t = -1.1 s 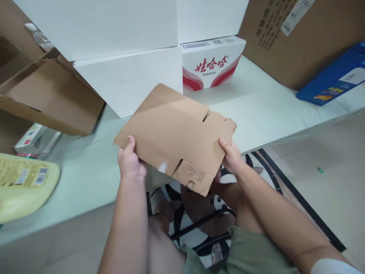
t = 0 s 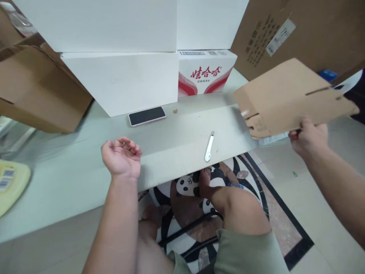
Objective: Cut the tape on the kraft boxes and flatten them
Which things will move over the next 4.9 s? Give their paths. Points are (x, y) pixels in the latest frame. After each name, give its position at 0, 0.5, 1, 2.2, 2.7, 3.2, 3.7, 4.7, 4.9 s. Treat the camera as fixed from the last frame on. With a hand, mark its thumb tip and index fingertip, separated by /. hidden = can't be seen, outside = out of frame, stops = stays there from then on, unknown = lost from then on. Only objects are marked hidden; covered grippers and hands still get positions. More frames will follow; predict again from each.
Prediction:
small kraft cardboard box: (294, 97) (235, 78) stops
small kraft cardboard box: (43, 91) (43, 91) (43, 91) (43, 91) (53, 103) (103, 140) (167, 136) (181, 136) (180, 135)
left hand: (110, 139)/(125, 142) (112, 136)/(126, 142) (54, 161)/(72, 163) (29, 171)/(41, 172) (44, 163)/(55, 162) outside/(0, 174) (99, 137)/(113, 120) (151, 133)/(138, 120) (151, 133)/(139, 120)
right hand: (294, 114)/(308, 116) (239, 134)/(241, 130) (197, 135)/(195, 130) (73, 126)/(60, 115) (51, 117)/(34, 104) (136, 127)/(129, 130) unknown

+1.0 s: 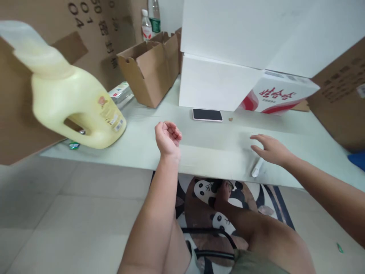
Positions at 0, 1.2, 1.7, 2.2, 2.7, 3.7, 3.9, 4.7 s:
small kraft cardboard box: (145, 72) (145, 72) (154, 80) (186, 119) (237, 135) (243, 140) stops
left hand: (160, 121)/(173, 127) (145, 122)/(157, 125) (153, 120)/(164, 122) (137, 119)/(145, 117) (212, 116)/(216, 107) (232, 127)/(220, 113) (231, 127)/(222, 114) (230, 127)/(222, 116)
right hand: (251, 145)/(248, 140) (168, 102)/(163, 91) (157, 91)/(153, 78) (223, 119)/(221, 119) unknown

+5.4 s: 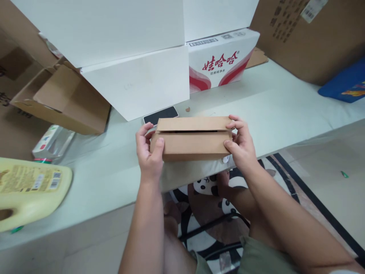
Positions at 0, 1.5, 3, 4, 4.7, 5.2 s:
small kraft cardboard box: (193, 139) (189, 134) (166, 120) (177, 118) (167, 115) (169, 118)
white utility knife: (226, 159) (226, 159) (226, 159) (229, 137) (212, 146) (202, 147)
left hand: (162, 138)/(152, 125) (153, 136)/(155, 128) (151, 139)/(141, 126) (137, 133)/(152, 130) (132, 133)/(148, 128) (135, 131)/(148, 127)
right hand: (224, 144)/(225, 128) (221, 140)/(220, 121) (217, 134)/(216, 129) (217, 143)/(218, 139) (212, 150)/(209, 146) (207, 153)/(200, 149)

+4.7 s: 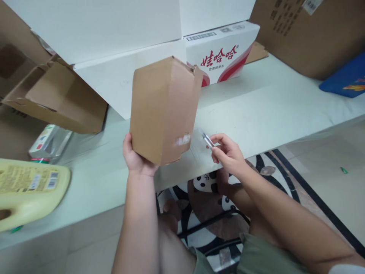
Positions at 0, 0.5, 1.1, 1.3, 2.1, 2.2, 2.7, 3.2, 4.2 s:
small kraft cardboard box: (164, 113) (166, 115) (158, 122) (156, 122) (164, 119) (166, 123) (186, 131) (189, 135) (180, 140)
white utility knife: (210, 143) (200, 145) (193, 153) (194, 154) (213, 139) (217, 140) (228, 152) hidden hidden
left hand: (128, 131)/(144, 126) (131, 129)/(144, 125) (125, 138)/(136, 127) (120, 139)/(133, 126) (124, 133)/(133, 124) (133, 133)/(137, 126) (134, 135)/(151, 133) (137, 138)/(153, 140) (122, 147)/(148, 142)
right hand: (210, 148)/(208, 143) (205, 150)/(198, 146) (197, 159)/(190, 156) (197, 162)/(190, 158) (217, 143)/(210, 136) (221, 137)/(215, 132) (236, 132)/(229, 123) (238, 134)/(230, 125) (230, 138)/(223, 127)

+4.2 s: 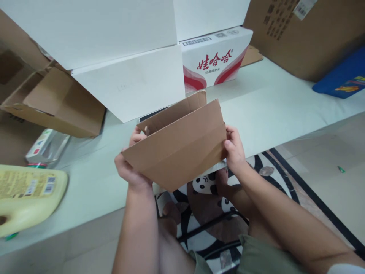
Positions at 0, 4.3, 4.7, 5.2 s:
small kraft cardboard box: (177, 143) (170, 144) (177, 143) (153, 151)
left hand: (119, 152)/(145, 145) (119, 143)/(128, 137) (128, 143)/(138, 137) (95, 159)/(113, 149)
right hand: (226, 140)/(220, 129) (226, 133)/(223, 129) (186, 172)/(187, 167) (178, 182)/(188, 185)

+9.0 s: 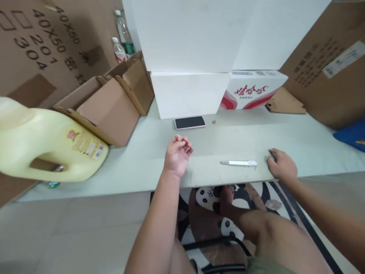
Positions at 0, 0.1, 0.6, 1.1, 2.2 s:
small kraft cardboard box: (103, 113) (103, 113) (103, 113) (103, 113) (207, 157)
left hand: (187, 143)/(179, 143) (179, 142)/(172, 142) (145, 142)/(141, 142) (134, 142)/(133, 146) (154, 143)/(166, 137)
right hand: (268, 157)/(267, 150) (268, 157)/(267, 151) (264, 159)/(263, 151) (174, 130)/(170, 123) (230, 152)/(228, 146)

